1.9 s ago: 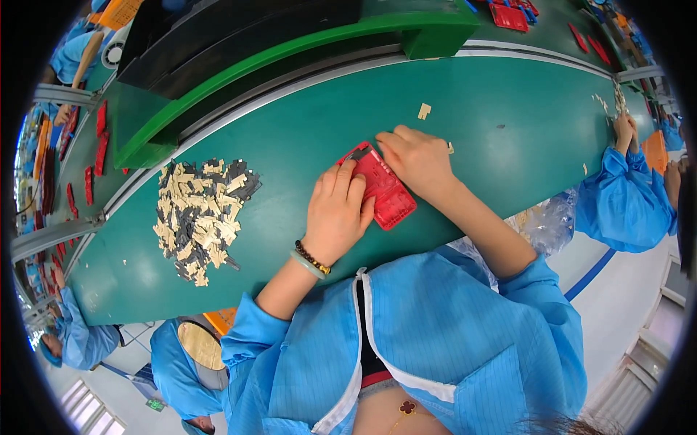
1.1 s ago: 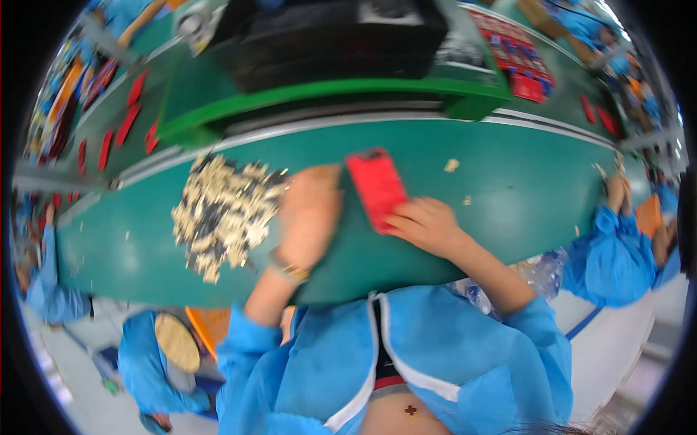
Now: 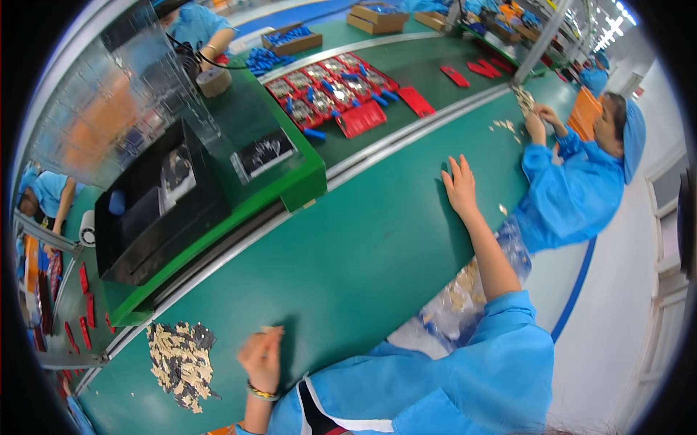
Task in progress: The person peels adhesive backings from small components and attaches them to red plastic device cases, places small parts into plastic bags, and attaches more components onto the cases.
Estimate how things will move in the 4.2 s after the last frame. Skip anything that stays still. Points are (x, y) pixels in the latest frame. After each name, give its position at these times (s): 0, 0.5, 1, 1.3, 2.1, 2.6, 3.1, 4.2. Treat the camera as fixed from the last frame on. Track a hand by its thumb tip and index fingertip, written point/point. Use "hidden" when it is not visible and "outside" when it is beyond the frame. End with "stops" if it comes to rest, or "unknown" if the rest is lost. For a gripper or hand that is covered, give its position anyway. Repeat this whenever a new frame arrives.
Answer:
red plastic device case: (454, 76) (454, 76) (473, 114) (396, 236) (259, 322) stops
small black adhesive component with beige backing: (271, 330) (358, 298) (353, 294) (351, 292) (261, 347) (278, 348) (284, 349) (285, 347)
left hand: (272, 336)/(274, 331) (363, 303)/(356, 287) (376, 286)/(381, 280) (345, 298)/(353, 291) (264, 351)/(269, 342) (280, 356)/(280, 351) (287, 356)/(285, 355) (282, 354)/(279, 351)
right hand: (446, 171)/(453, 156) (461, 99)/(464, 84) (466, 127)/(467, 122) (401, 264)/(397, 257) (263, 347)/(258, 343) (285, 345)/(278, 344) (308, 334)/(303, 328) (292, 354)/(291, 343)

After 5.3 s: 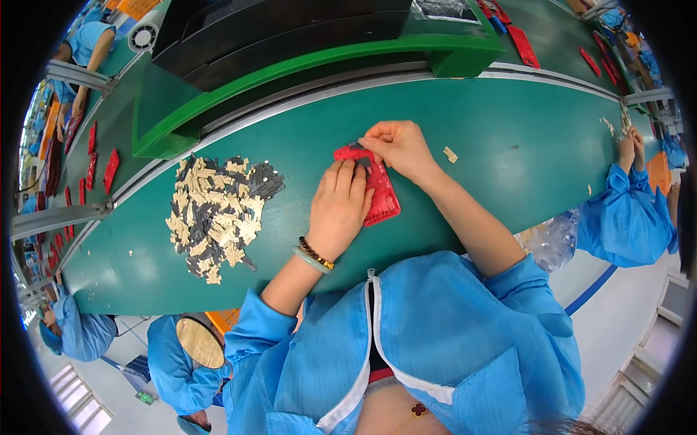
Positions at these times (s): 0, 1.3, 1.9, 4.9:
red plastic device case: (368, 185) (371, 182) (366, 181) (563, 42)
left hand: (366, 189)/(361, 166) (360, 186)/(359, 163) (366, 168)/(361, 144) (239, 326)/(174, 307)
right hand: (362, 140)/(364, 145) (381, 158)/(377, 146) (386, 223)/(376, 213) (612, 352)/(642, 370)

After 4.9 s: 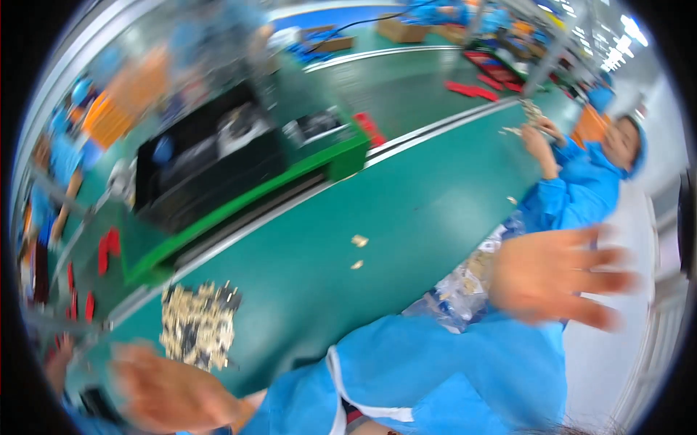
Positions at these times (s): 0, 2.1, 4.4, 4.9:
left hand: (220, 398)/(173, 378) (232, 358)/(209, 349) (187, 352)/(180, 348) (168, 345)/(167, 342)
right hand: (551, 329)/(596, 322) (378, 298)/(375, 289) (383, 255)/(378, 246) (354, 112)/(344, 107)

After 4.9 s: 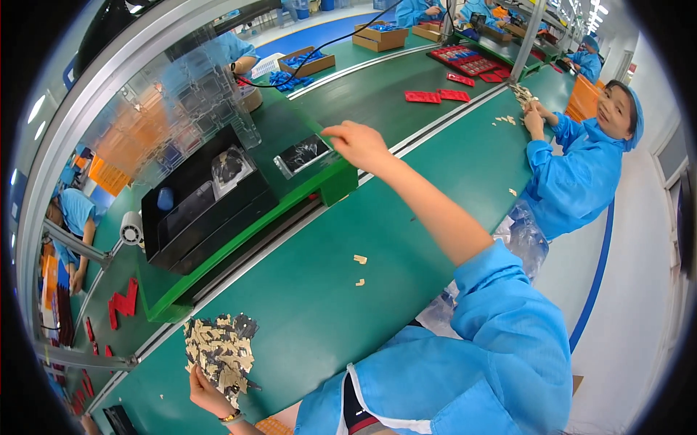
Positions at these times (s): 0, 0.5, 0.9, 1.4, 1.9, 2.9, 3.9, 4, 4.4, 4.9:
small black adhesive component with beige backing: hidden (263, 328) (296, 314) (295, 318) (302, 319) (328, 310) hidden hidden hidden hidden
small zip bag with white label and black parts: (230, 170) (230, 170) (230, 170) (230, 170) (230, 170) (230, 170) (230, 170) (230, 170) (236, 172) (220, 159)
left hand: (197, 368)/(197, 366) (267, 333)/(256, 320) (297, 314)/(297, 318) (294, 319)/(298, 322) (306, 323)/(306, 321) (321, 312)/(318, 310) (250, 297)/(250, 276) (215, 237)/(213, 219) (229, 187)/(219, 181) (214, 174)/(208, 176)
right hand: (338, 138)/(329, 134) (307, 308)/(298, 297) (303, 316)/(301, 314) (304, 319)/(302, 313) (311, 322)/(309, 319) (494, 257)/(496, 235) (429, 238)/(422, 225) (371, 225)/(360, 213) (268, 212)/(253, 200) (281, 195)/(263, 186)

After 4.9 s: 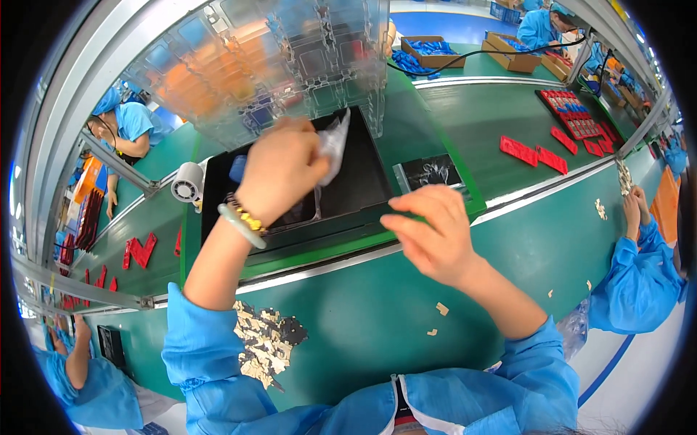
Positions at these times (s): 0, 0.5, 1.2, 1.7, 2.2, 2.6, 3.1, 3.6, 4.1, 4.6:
small zip bag with white label and black parts: (332, 147) (300, 143) (497, 198) (523, 251) (521, 250) (525, 247) (530, 251) (532, 249) (529, 239) (527, 237)
clear plastic bag of small parts: hidden (325, 142) (342, 169) stops
left hand: (318, 162)/(308, 160) (290, 154)/(278, 158) (493, 210)/(503, 198) (513, 247)/(514, 243) (513, 248)/(512, 245) (519, 244)/(518, 240) (521, 248)/(520, 245) (522, 247)/(523, 242) (520, 243)/(524, 233) (521, 245)/(532, 239)
right hand: (404, 229)/(392, 217) (344, 157)/(337, 146) (551, 239)/(555, 234) (653, 120)/(656, 109) (647, 87)/(651, 88) (645, 79)/(644, 78) (643, 77)/(643, 76) (648, 91)/(646, 91) (539, 239)/(537, 242) (530, 239)/(537, 233)

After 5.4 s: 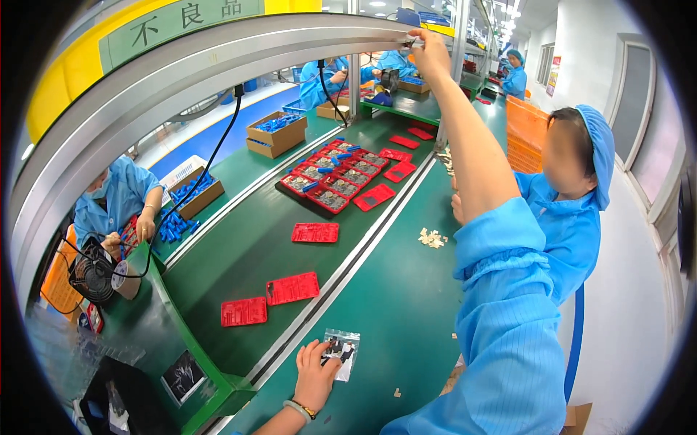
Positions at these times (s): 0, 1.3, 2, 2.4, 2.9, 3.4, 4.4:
small zip bag with white label and black parts: (340, 355) (347, 351) (353, 352) (350, 347) (347, 349) (352, 342) (351, 332)
left hand: (338, 367)/(338, 363) (344, 365)/(343, 360) (357, 367)/(349, 348) (350, 365)/(339, 345) (342, 372)/(346, 370) (352, 377)/(358, 362) (335, 361)/(306, 326)
right hand: (413, 48)/(409, 34) (421, 43)/(412, 36) (439, 56)/(440, 53) (365, 354)/(366, 353) (357, 363)/(362, 359) (392, 261)/(396, 255) (353, 358)/(344, 359)

